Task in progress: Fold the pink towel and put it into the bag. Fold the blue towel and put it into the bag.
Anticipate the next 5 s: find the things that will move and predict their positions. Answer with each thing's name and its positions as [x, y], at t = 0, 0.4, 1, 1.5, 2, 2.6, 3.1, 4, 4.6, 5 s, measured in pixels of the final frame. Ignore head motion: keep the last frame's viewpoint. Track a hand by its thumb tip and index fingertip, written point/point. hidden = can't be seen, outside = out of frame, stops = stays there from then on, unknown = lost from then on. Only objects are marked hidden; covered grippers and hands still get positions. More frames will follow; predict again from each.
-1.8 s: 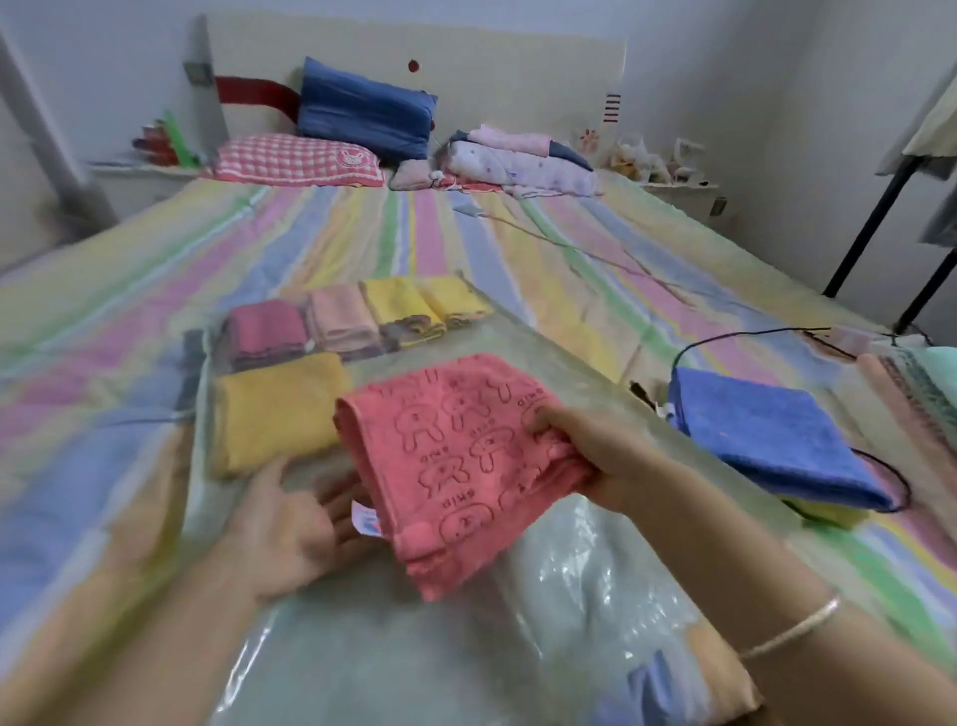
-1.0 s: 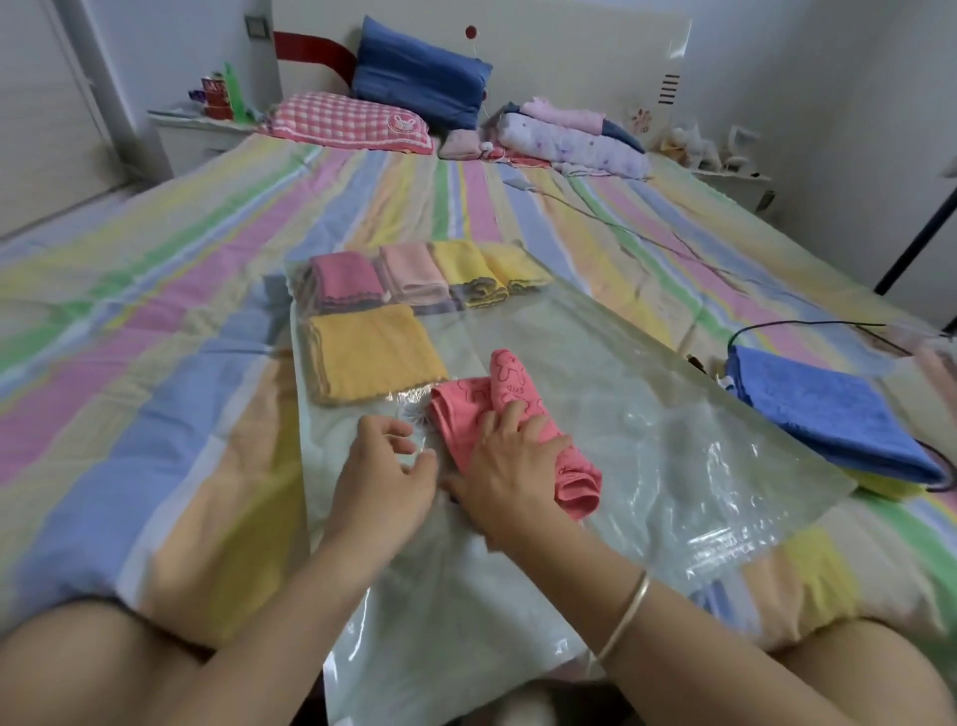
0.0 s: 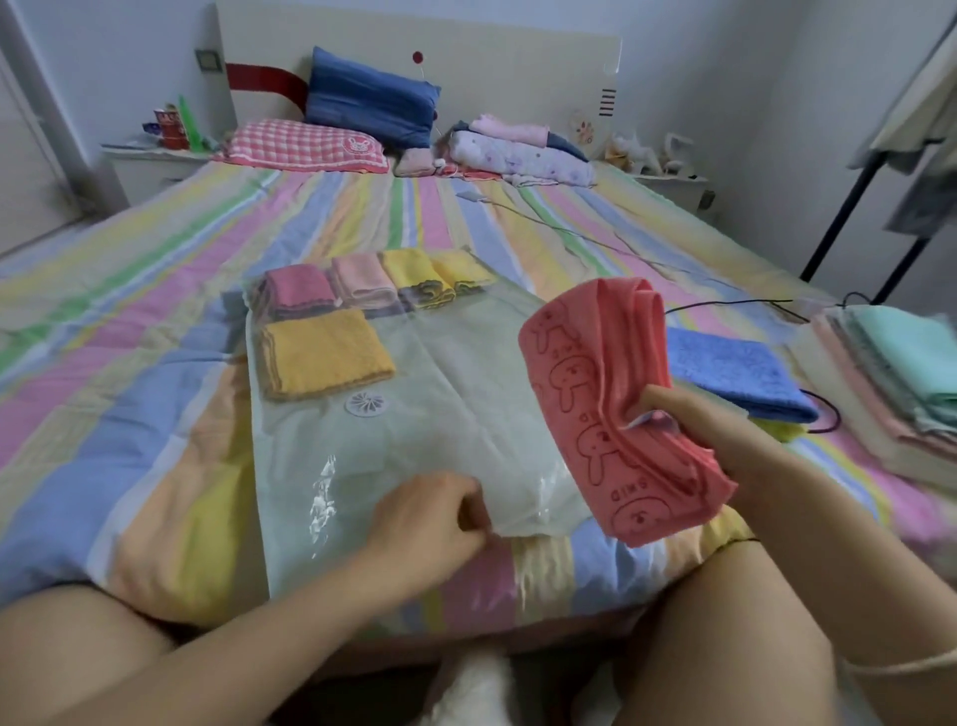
pink rabbit-print towel: [621, 407] [633, 520] [502, 390] [439, 328] [424, 337] [435, 333] stops
blue towel: [736, 374] [736, 374] [736, 374] [736, 374] [736, 374] [736, 374] [736, 374] [736, 374] [736, 374] [711, 378]
left hand: [488, 521]/[480, 519] [472, 417]/[465, 434] [504, 412]/[500, 426] [330, 322]/[348, 335] [318, 357]/[327, 348] [318, 376]/[329, 363] [318, 377]/[328, 364] [572, 389]/[587, 391] [599, 452]/[612, 459] [593, 455]/[601, 459]
right hand: [614, 419]/[602, 418] [630, 521]/[620, 520] [469, 373]/[482, 377] [430, 314]/[438, 307] [409, 306]/[418, 298] [405, 325]/[410, 309] [404, 333]/[412, 305] [617, 477]/[580, 460] [791, 385]/[808, 391] [755, 392]/[789, 409]

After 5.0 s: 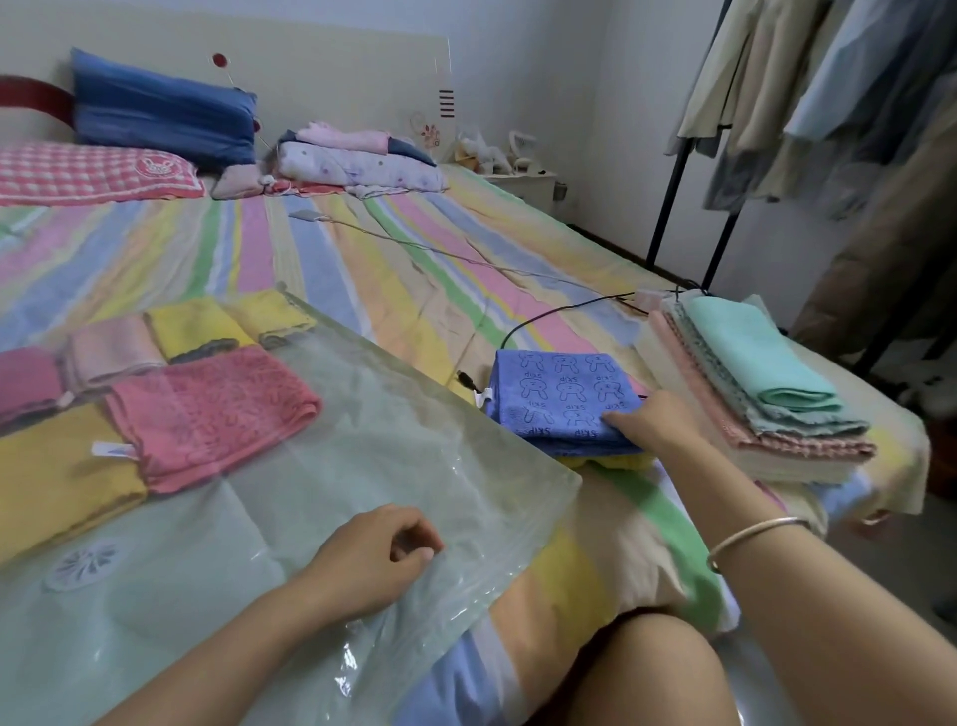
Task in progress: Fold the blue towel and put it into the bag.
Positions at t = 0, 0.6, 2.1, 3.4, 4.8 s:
blue towel: [565, 398] [595, 400] [576, 392] [456, 605] [128, 457]
clear plastic vacuum bag: [239, 524] [239, 524] [241, 524] [187, 525] [241, 509]
left hand: [426, 551]/[437, 553] [423, 545]/[434, 551] [406, 619]/[453, 552] [319, 539]/[313, 562] outside
right hand: [602, 416]/[636, 430] [662, 378]/[636, 315] [553, 399]/[581, 380] [449, 627]/[426, 594] [55, 446]/[75, 442]

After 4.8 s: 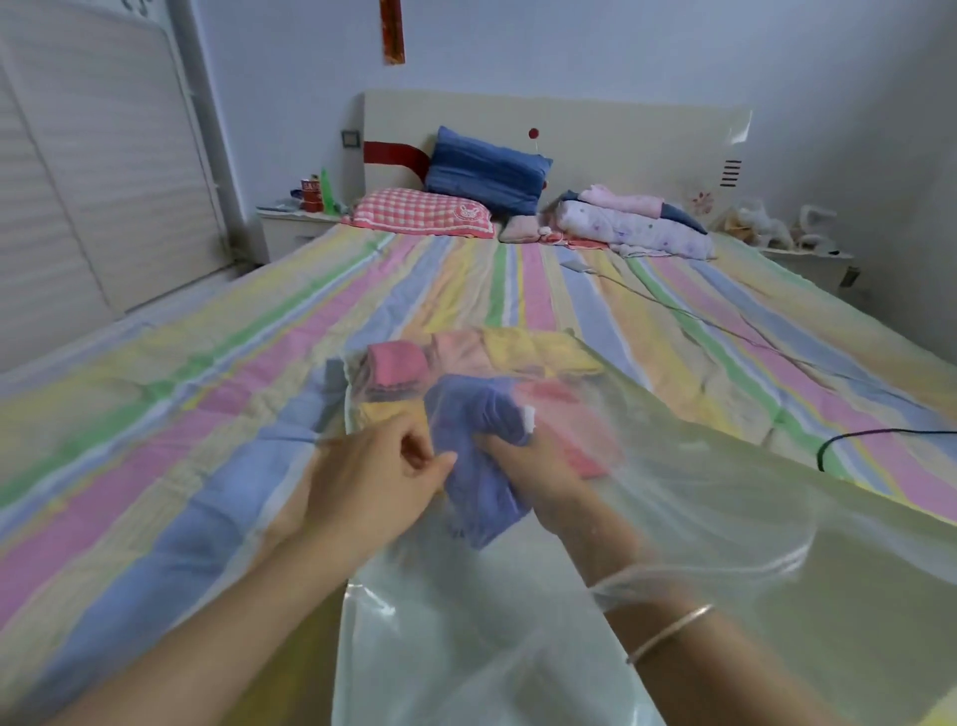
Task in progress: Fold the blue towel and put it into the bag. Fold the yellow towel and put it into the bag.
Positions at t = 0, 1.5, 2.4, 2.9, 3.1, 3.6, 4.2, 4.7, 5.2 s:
blue towel: [478, 449] [418, 441] [429, 448] [434, 458] [437, 452] [434, 453] [419, 443] stops
pale yellow towel: [916, 555] [916, 555] [916, 555] [916, 555] [916, 555] [916, 555] [916, 555] [916, 555] [894, 564]
left hand: [458, 448]/[424, 459] [347, 499]/[335, 531] [343, 518]/[325, 545] [343, 530]/[330, 553] [345, 529]/[332, 552] [343, 529]/[330, 551] [489, 525]/[495, 503] [816, 633]/[819, 630] [819, 688]/[823, 704]
right hand: [473, 432]/[474, 431] [393, 427]/[378, 428] [369, 437]/[361, 431] [424, 424]/[445, 401] [384, 421]/[398, 397] [383, 433]/[381, 412] [510, 572]/[519, 572] outside outside

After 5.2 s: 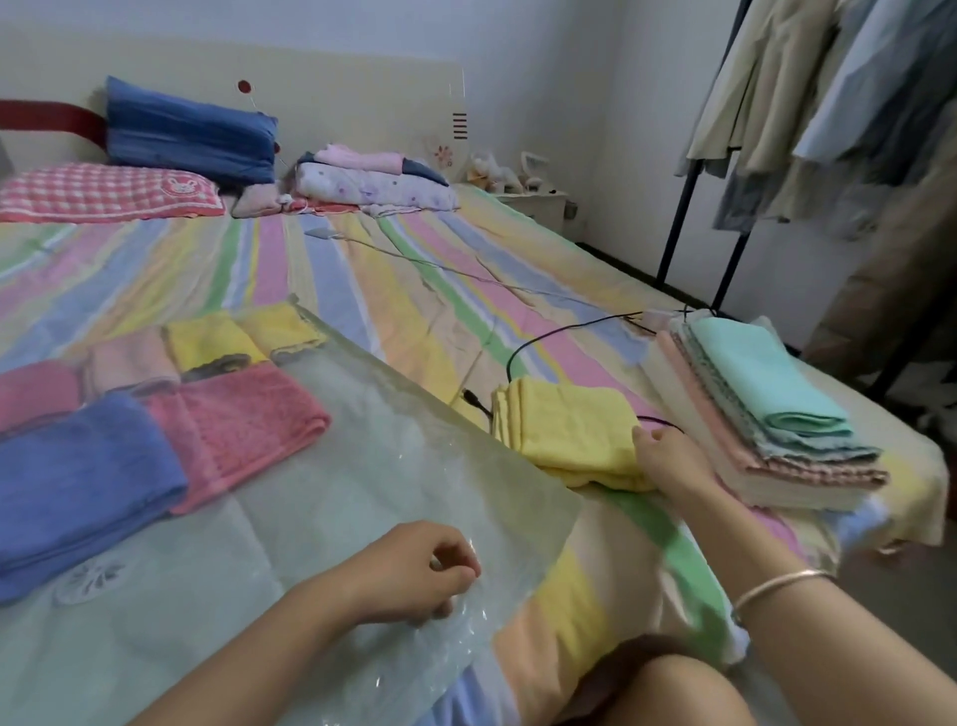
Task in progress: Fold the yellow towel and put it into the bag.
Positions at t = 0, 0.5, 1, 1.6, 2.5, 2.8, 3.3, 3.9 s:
pale yellow towel: [576, 431] [579, 410] [560, 407] [570, 408] [470, 490] [448, 505] [434, 496] [408, 534]
clear plastic vacuum bag: [254, 531] [254, 531] [254, 531] [254, 531] [206, 567] [203, 573] [190, 577] [190, 577]
left hand: [470, 565]/[477, 575] [456, 553]/[465, 566] [454, 555]/[466, 569] [471, 662]/[433, 615] [427, 657]/[439, 623] [441, 662]/[438, 628] [339, 492]/[364, 502] [319, 526]/[350, 501]
right hand: [636, 428]/[642, 457] [632, 391]/[637, 383] [514, 419]/[540, 411] [562, 425]/[562, 403] [469, 469]/[453, 456] [415, 475]/[447, 472] [421, 480]/[415, 480] [359, 558]/[400, 502]

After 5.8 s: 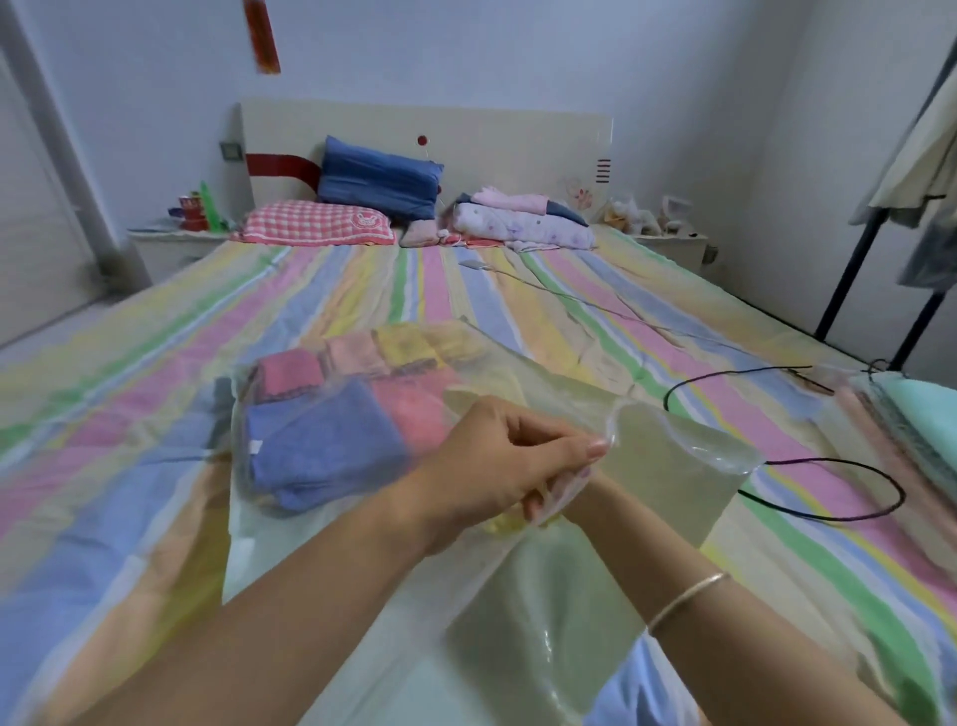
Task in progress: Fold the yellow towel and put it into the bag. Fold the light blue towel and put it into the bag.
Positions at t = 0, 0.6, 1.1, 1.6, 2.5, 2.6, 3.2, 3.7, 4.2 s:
light blue-green towel: [924, 416] [924, 416] [924, 416] [924, 416] [924, 416] [924, 416] [924, 416] [924, 416] outside
stack of scallop-edged towels: [897, 464] [897, 464] [897, 464] [897, 464] [897, 464] [897, 464] [897, 464] [897, 464] outside
left hand: [596, 443]/[598, 467] [337, 409]/[326, 390] [333, 423]/[321, 398] [333, 427]/[323, 400] [423, 433]/[427, 406] [452, 436]/[457, 410] [710, 511]/[717, 495] [739, 516]/[749, 511] [729, 520]/[747, 523]

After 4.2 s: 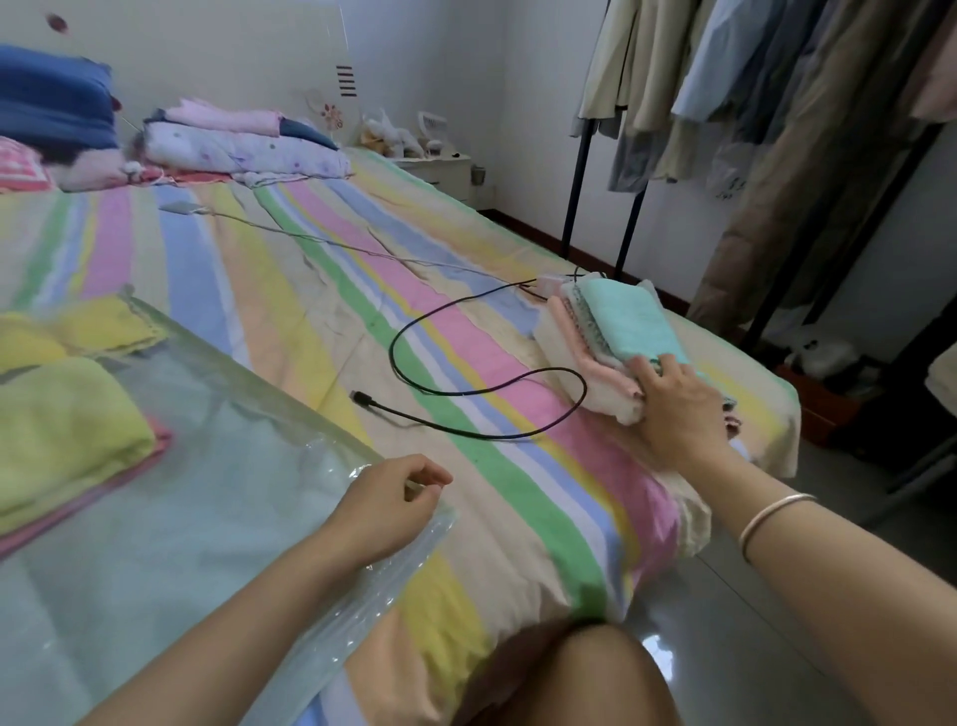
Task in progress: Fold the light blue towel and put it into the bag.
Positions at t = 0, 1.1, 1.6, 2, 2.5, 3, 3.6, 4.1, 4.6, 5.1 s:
light blue-green towel: [631, 325] [474, 390] [481, 376] [347, 471] [24, 694] outside [352, 563] [370, 575] outside [157, 640]
clear plastic vacuum bag: [149, 531] [149, 531] [149, 531] [149, 531] [149, 531] [149, 531] [40, 608] [28, 574] [20, 578] [1, 611]
stack of scallop-edged towels: [621, 371] [479, 465] [490, 457] stops
left hand: [434, 483]/[453, 478] [366, 464]/[393, 454] [353, 466]/[384, 454] [310, 487]/[351, 441] [67, 636]/[75, 598] outside/[98, 627] outside/[252, 663] outside [60, 679]/[49, 723] [5, 725]/outside
right hand: [617, 420]/[637, 380] [458, 473]/[456, 410] [492, 419]/[481, 390] [381, 433]/[367, 431] [141, 597]/[156, 583] [50, 650]/[71, 651] [369, 519]/[373, 506] [388, 521]/[381, 518] outside [189, 584]/[191, 567]

